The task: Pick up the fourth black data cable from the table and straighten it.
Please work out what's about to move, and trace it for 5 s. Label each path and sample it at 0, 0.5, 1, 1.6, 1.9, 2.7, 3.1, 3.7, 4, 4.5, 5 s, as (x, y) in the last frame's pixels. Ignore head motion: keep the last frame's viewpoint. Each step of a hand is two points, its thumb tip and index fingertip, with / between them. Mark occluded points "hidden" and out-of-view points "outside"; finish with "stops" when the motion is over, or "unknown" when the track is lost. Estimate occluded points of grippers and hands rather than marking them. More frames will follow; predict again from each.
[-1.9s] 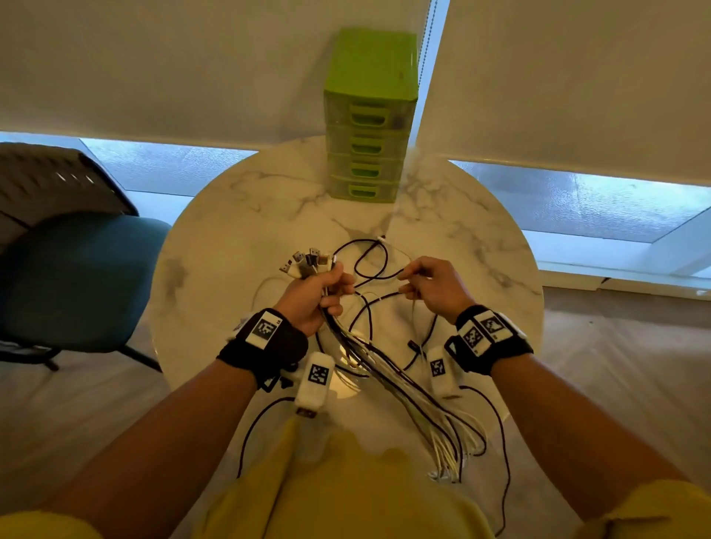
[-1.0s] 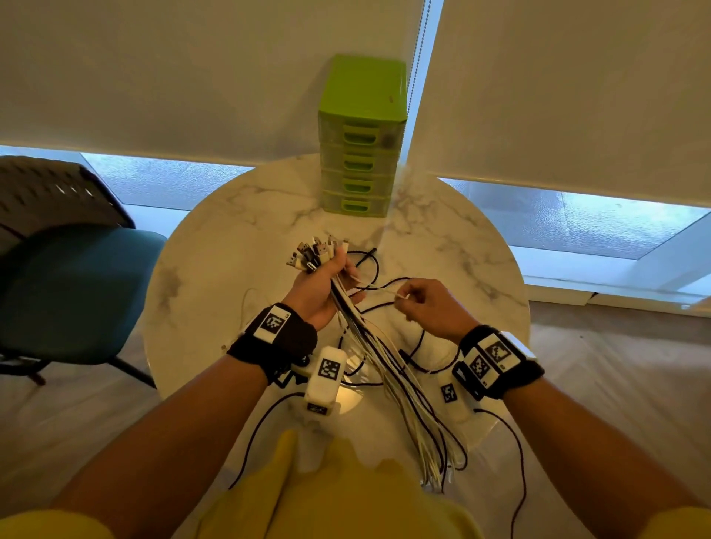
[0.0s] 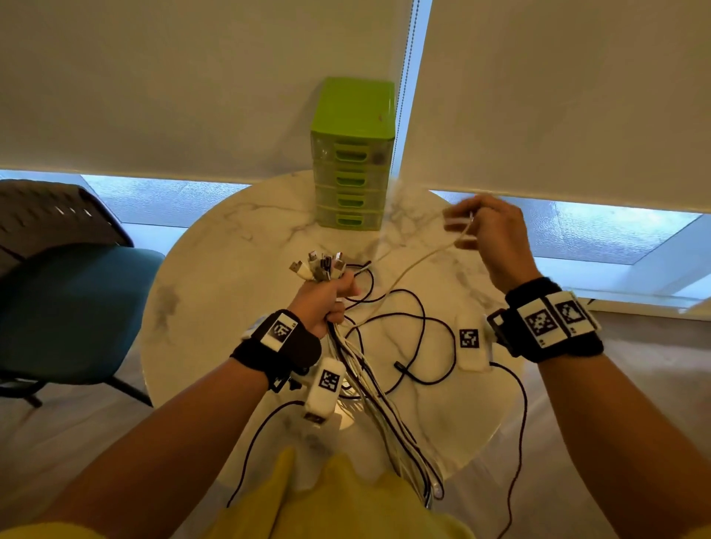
bundle of black and white data cables: (355, 368) (383, 360) (424, 364) (530, 340) (535, 367) (569, 376) (586, 368) (491, 328) (443, 341) (408, 341) (398, 320)
thin white data cable: (444, 247) (431, 293) (563, 311) (544, 352) (576, 341) (608, 373) hidden hidden hidden hidden hidden
left hand: (351, 272)/(352, 283) (383, 249)/(386, 246) (420, 242)/(429, 253) (570, 253)/(578, 280) (569, 258)/(579, 280) (608, 260)/(625, 283) (622, 265)/(637, 290) (494, 251)/(504, 268) (423, 261)/(430, 269) (375, 255)/(376, 238) (366, 207)/(377, 209)
right hand: (475, 223)/(451, 214) (416, 251)/(410, 269) (604, 253)/(608, 262) (503, 351)/(500, 342) (573, 348)/(573, 349) (601, 386)/(603, 383) (605, 368)/(590, 345) (490, 341)/(494, 342) (429, 252)/(421, 244) (315, 218)/(307, 220) (319, 141)/(308, 150)

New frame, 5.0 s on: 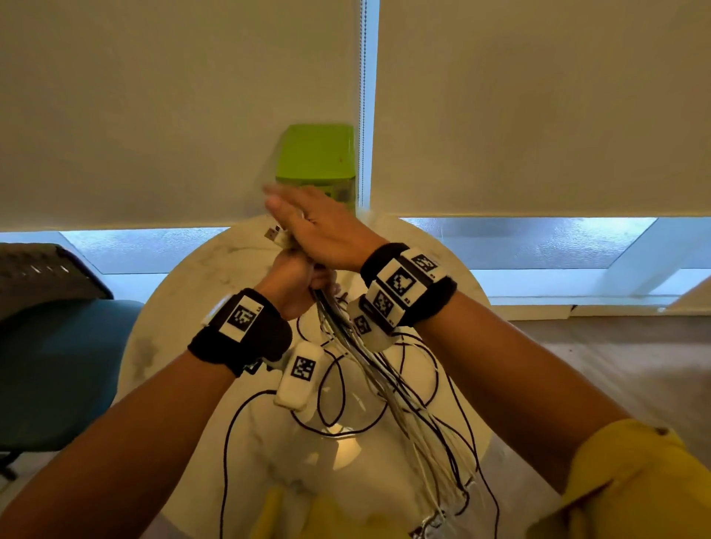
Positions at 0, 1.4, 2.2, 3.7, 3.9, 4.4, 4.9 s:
bundle of black and white data cables: (364, 353) (305, 404) (318, 392) (351, 393) (358, 401) (344, 422) (438, 394)
black data cable: (339, 400) (316, 348) (340, 348) (347, 210) (306, 269) (366, 188) (488, 279)
left hand: (326, 248)/(335, 249) (271, 318)/(277, 328) (284, 303)/(297, 303) (351, 290)/(358, 277) (357, 295)/(363, 296) (328, 301)/(322, 312) (467, 276)/(454, 290)
right hand: (270, 195)/(265, 201) (324, 333)/(321, 330) (370, 340)/(372, 344) (389, 285)/(373, 290) (401, 306)/(371, 303) (434, 365)/(441, 360) (572, 319)/(588, 314)

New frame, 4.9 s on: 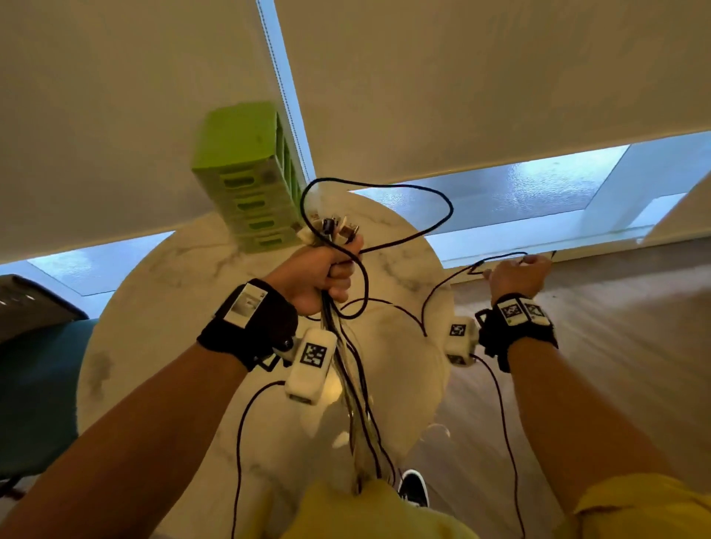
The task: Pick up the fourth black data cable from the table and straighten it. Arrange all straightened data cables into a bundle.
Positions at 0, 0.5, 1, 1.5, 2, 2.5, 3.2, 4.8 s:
bundle of black and white data cables: (347, 361) (447, 345) (468, 345) (457, 346) (471, 304) (457, 298) (460, 287) (346, 347)
black data cable: (400, 239) (554, 301) (553, 289) (568, 240) hidden hidden hidden hidden
left hand: (363, 239)/(352, 255) (472, 244)/(481, 247) (508, 253)/(502, 250) (477, 243)/(476, 239) (498, 218)/(506, 237) (461, 210)/(465, 226) (439, 261)/(392, 205) (271, 300)/(281, 314)
right hand: (507, 265)/(522, 258) (562, 326)/(543, 313) (539, 303)/(530, 313) (556, 329)/(550, 309) (431, 316)/(439, 329) (436, 324)/(445, 289) (450, 285)/(474, 304) (240, 324)/(252, 291)

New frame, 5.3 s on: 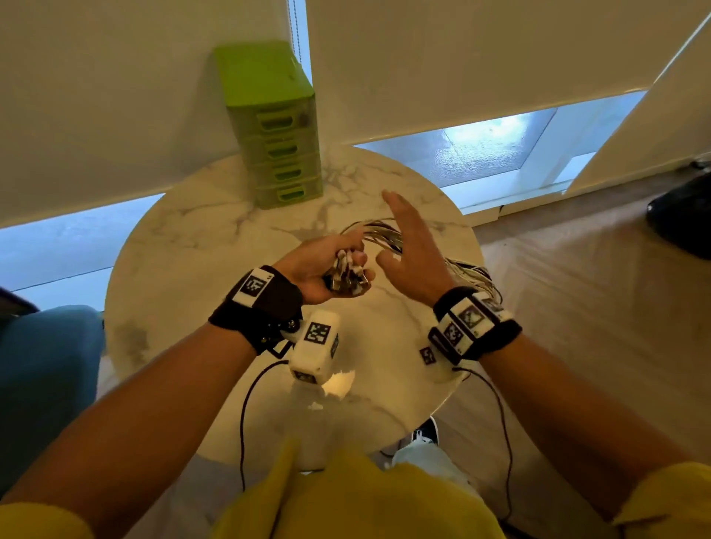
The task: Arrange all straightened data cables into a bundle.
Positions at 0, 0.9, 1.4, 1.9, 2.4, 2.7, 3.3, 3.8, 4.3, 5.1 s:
bundle of black and white data cables: (383, 236) (322, 139) (311, 158) (351, 129) (353, 124) (351, 123) (314, 170) (285, 218) (301, 205) (311, 186)
left hand: (361, 230)/(363, 247) (311, 167)/(295, 188) (326, 188)/(334, 186) (379, 166)/(393, 161) (376, 172)/(393, 164) (382, 171)/(383, 176) (284, 114)/(293, 138) (224, 159)/(235, 183) (308, 194)/(306, 207) (334, 155)/(330, 204)
right hand: (378, 249)/(382, 194) (312, 156)/(330, 158) (316, 144)/(345, 161) (314, 68)/(313, 100) (299, 49)/(333, 77) (302, 36)/(331, 70) (318, 224)/(303, 191) (324, 245)/(332, 243) (329, 184)/(318, 180) (319, 160)/(317, 172)

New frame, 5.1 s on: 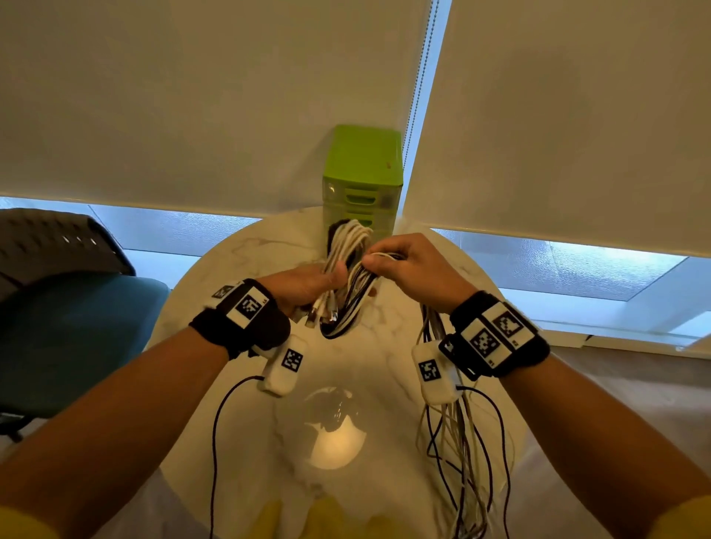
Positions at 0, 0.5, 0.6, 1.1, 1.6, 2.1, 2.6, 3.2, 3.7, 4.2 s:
bundle of black and white data cables: (348, 278) (354, 291) (355, 289) (359, 263) (389, 264) (410, 261) (399, 262) (360, 241) (322, 252) (350, 290)
left hand: (370, 265)/(365, 296) (375, 323)/(376, 323) (381, 320)/(374, 324) (370, 297)/(365, 298) (398, 311)/(398, 306) (437, 292)/(414, 285) (408, 298)/(436, 296) (392, 236)/(392, 255) (339, 235)/(338, 248) (360, 284)/(350, 283)
right hand: (365, 256)/(359, 267) (342, 276)/(374, 243) (355, 286)/(375, 249) (382, 259)/(402, 270) (373, 233)/(373, 193) (395, 220)/(404, 218) (385, 205)/(394, 200) (354, 319)/(343, 270) (334, 361)/(349, 362) (364, 335)/(363, 318)

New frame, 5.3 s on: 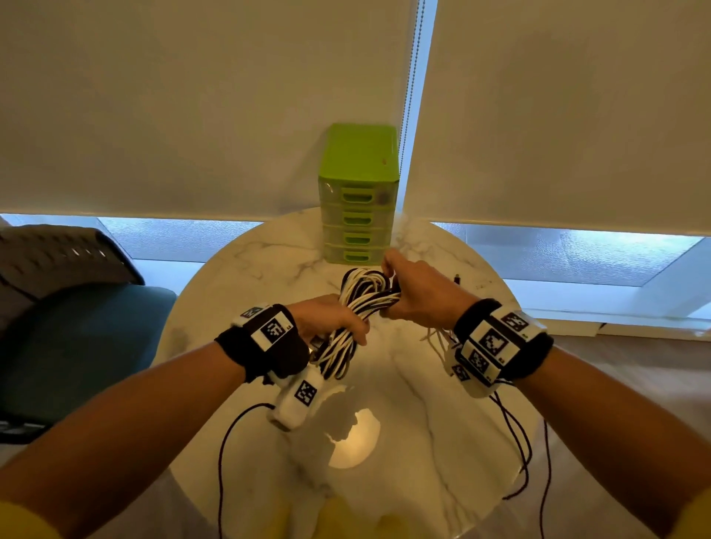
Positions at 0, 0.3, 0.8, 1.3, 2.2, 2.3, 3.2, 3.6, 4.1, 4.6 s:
bundle of black and white data cables: (353, 311) (352, 284) (388, 285) (403, 280) (388, 272) (387, 272) (391, 288) (382, 296) (298, 241) (289, 247)
left hand: (365, 342)/(367, 332) (358, 312)/(361, 302) (397, 327)/(400, 312) (415, 298)/(402, 269) (405, 307)/(417, 285) (403, 303)/(422, 290) (413, 314)/(420, 299) (407, 322)/(421, 302) (315, 240)/(328, 236) (315, 245)/(312, 242)
right hand: (373, 315)/(382, 278) (392, 277)/(401, 271) (395, 256)/(375, 215) (396, 241)/(399, 226) (374, 223)/(374, 204) (373, 223)/(372, 206) (378, 222)/(376, 230) (371, 210)/(361, 226) (361, 318)/(354, 311) (350, 371)/(341, 359)

